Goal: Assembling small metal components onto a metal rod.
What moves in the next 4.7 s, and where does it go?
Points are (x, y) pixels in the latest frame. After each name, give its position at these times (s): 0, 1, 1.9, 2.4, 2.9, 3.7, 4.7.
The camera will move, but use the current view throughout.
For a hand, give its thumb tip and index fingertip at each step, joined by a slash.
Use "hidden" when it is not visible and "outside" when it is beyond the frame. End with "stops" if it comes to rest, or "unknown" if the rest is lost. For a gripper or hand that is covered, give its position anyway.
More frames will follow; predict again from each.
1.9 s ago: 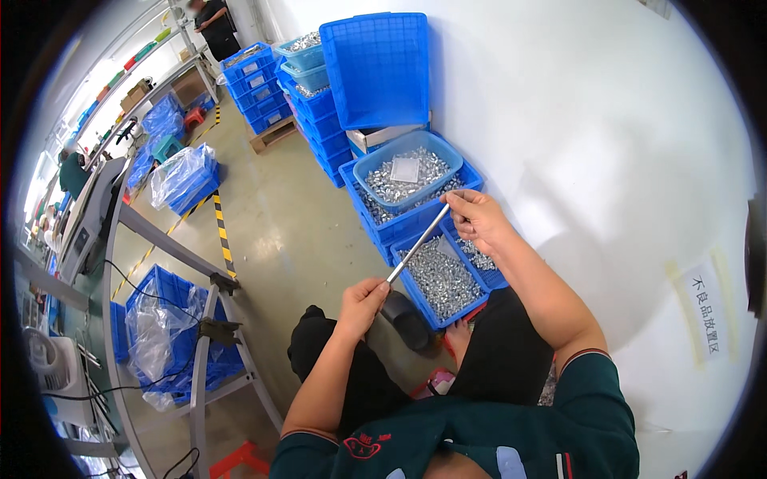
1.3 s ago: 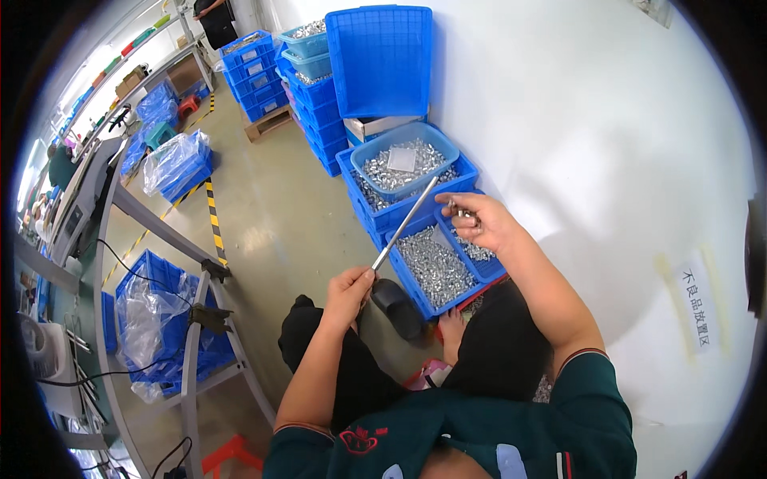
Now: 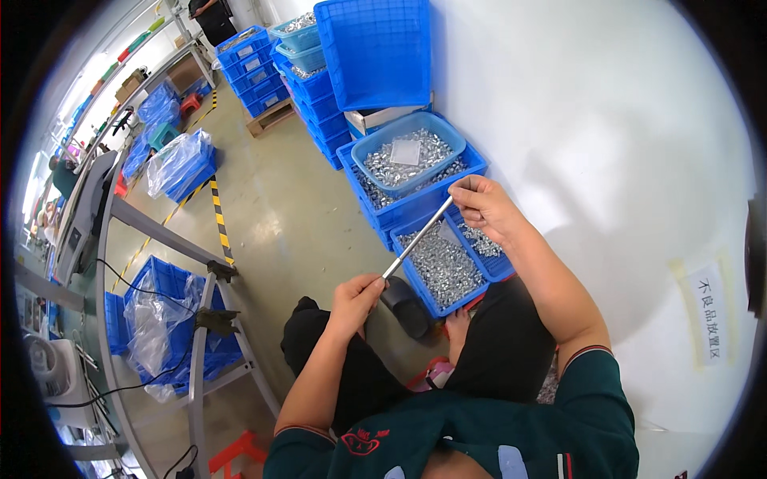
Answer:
thin metal rod: (417, 238) (426, 214) (423, 224) (422, 235) (414, 220) (427, 231) (417, 232)
handful of small metal nuts: (477, 213) (458, 224) (467, 207) (473, 206) (459, 245) (477, 202) (473, 206)
left hand: (380, 283)/(386, 285) (393, 262)/(394, 262) (389, 269)/(390, 284) (386, 276)/(388, 287) (382, 268)/(386, 280) (386, 276)/(388, 286) (379, 277)/(383, 283)
right hand: (454, 190)/(456, 192) (433, 196)/(436, 205) (459, 186)/(455, 203) (460, 185)/(456, 196) (435, 235)/(426, 236) (470, 176)/(464, 195) (461, 184)/(457, 192)

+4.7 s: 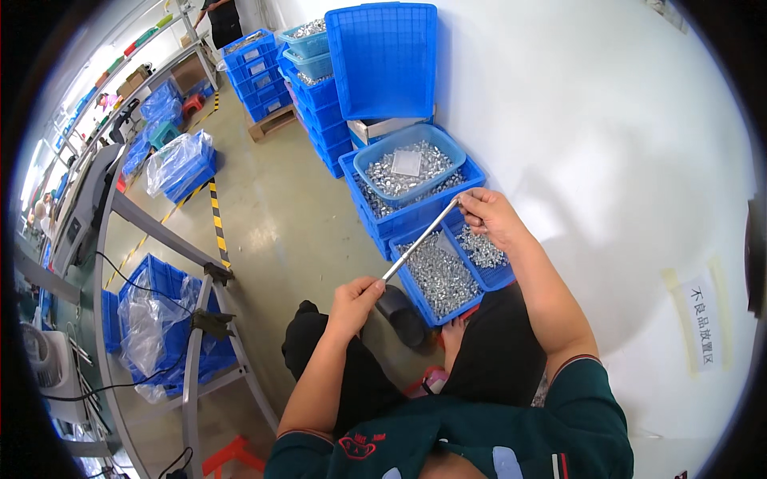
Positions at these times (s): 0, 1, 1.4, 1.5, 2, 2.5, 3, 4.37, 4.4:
handful of small metal nuts: (475, 217) (471, 230) (485, 213) (485, 215) (478, 217) (477, 217) (457, 247) (474, 220) (474, 221)
right hand: (463, 195)/(459, 203) (458, 212)/(455, 219) (480, 185)/(473, 199) (477, 188)/(472, 203) (463, 196)/(467, 206) (462, 196)/(464, 204) (444, 238)/(435, 235) (461, 195)/(457, 204) (462, 194)/(457, 203)

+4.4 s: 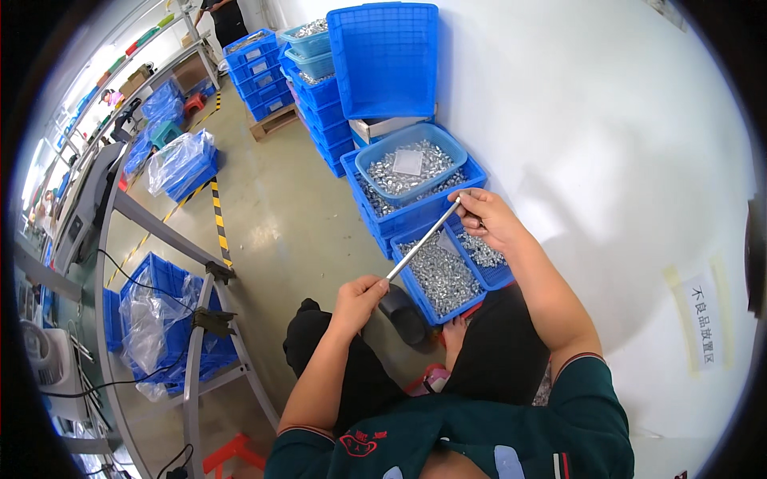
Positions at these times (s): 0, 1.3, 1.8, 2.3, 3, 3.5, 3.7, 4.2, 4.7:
handful of small metal nuts: (476, 219) (481, 217) (476, 215) (474, 211) (460, 247) (454, 236) (467, 224) (477, 209) (476, 210)
right hand: (463, 193)/(458, 202) (471, 193)/(464, 198) (470, 188)/(460, 195) (469, 192)/(461, 198) (440, 228)/(429, 236) (451, 224)/(443, 226) (460, 207)/(451, 211) (471, 185)/(467, 202) (464, 195)/(462, 202)

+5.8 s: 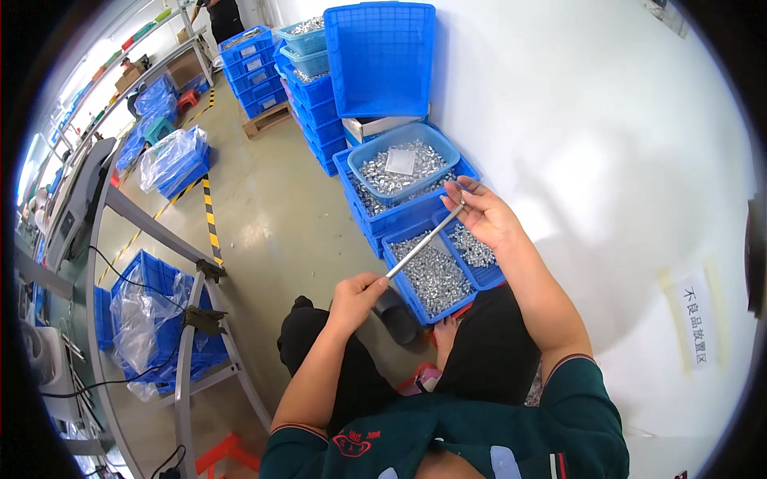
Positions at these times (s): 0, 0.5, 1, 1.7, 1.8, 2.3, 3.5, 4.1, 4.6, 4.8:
thin metal rod: (424, 241) (425, 236) (421, 236) (453, 228) (457, 230) (419, 265) (411, 253) (411, 254) (424, 233) (453, 214)
handful of small metal nuts: hidden hidden hidden hidden hidden hidden (431, 274) (433, 263) (446, 246) (444, 254)
left hand: (383, 281)/(383, 289) (384, 280)/(386, 286) (382, 279)/(383, 284) (427, 267)/(427, 275) (430, 271)/(430, 279) (398, 290)/(397, 292) (382, 293)/(382, 292) (382, 292)/(382, 292) (403, 279)/(400, 279) (437, 264)/(430, 256)
right hand: (464, 192)/(462, 180) (468, 186)/(464, 175) (457, 190)/(457, 198) (440, 265)/(431, 254) (440, 265)/(432, 258) (481, 248)/(476, 237) (428, 261)/(421, 268) (435, 251)/(426, 254) (439, 234)/(436, 237) (436, 238)/(432, 241)

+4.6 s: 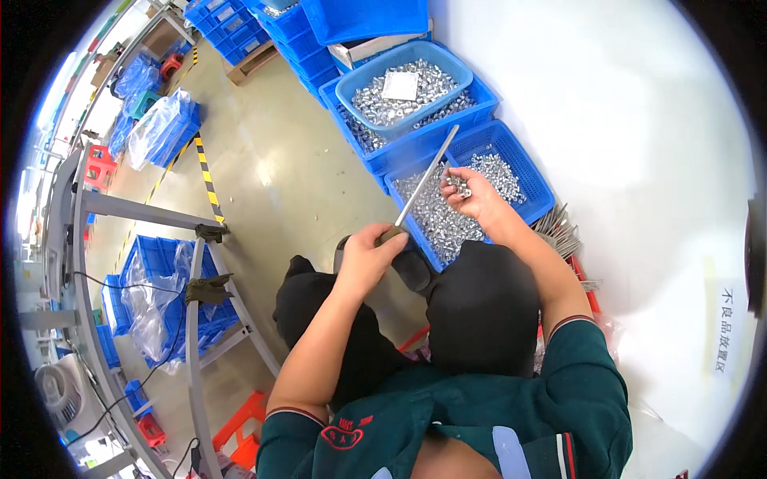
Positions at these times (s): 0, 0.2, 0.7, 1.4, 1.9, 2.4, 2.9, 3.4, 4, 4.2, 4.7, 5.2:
thin metal rod: (427, 177) (462, 152) (492, 152) (458, 125) (441, 131) (412, 191) (430, 203) (429, 197) (430, 188) (425, 182) (423, 172) (411, 176)
handful of small metal nuts: (459, 186) (456, 196) (468, 200) (465, 202) (461, 193) (493, 166) (517, 176) (506, 168) (497, 152) (482, 156) (480, 160) (488, 139)
left hand: (402, 237)/(399, 234) (443, 216)/(436, 204) (463, 205)/(452, 194) (448, 187)/(445, 181) (428, 197)/(422, 190) (364, 238)/(367, 253) (378, 246)/(376, 252) (377, 239)/(372, 244) (385, 233)/(382, 253) (397, 239)/(387, 250) (400, 244)/(397, 238) (374, 224)/(375, 243)
right hand: (449, 171)/(446, 175) (445, 177)/(441, 180) (458, 179)/(452, 182) (455, 178)/(444, 181) (452, 178)/(443, 177) (483, 143)/(477, 147) (502, 149)/(494, 155) (487, 147)/(482, 150) (478, 126)/(468, 134) (462, 133)/(451, 136) (462, 143)/(454, 149) (479, 119)/(462, 124)

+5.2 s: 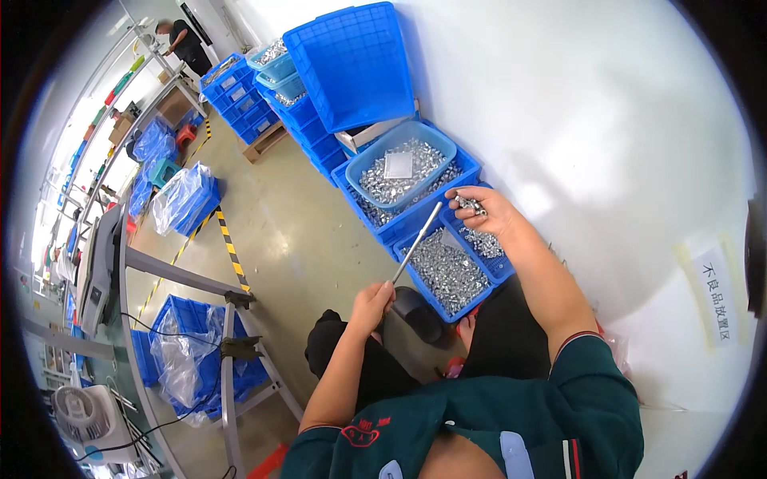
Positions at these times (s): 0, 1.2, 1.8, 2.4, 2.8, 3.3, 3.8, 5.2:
thin metal rod: (416, 243) (424, 241) (424, 236) (427, 234) stops
left hand: (390, 283)/(392, 300) (396, 281)/(394, 292) (399, 277)/(398, 293) (401, 276)/(403, 293) (400, 278)/(399, 294) (401, 277)/(402, 293) (400, 281)/(399, 295) (406, 275)/(406, 292)
right hand: (462, 191)/(450, 196) (451, 192)/(445, 202) (446, 188)/(443, 195) (455, 186)/(449, 194) (459, 193)/(452, 200) (461, 187)/(451, 190) (462, 206)/(453, 205) (460, 192)/(452, 193)

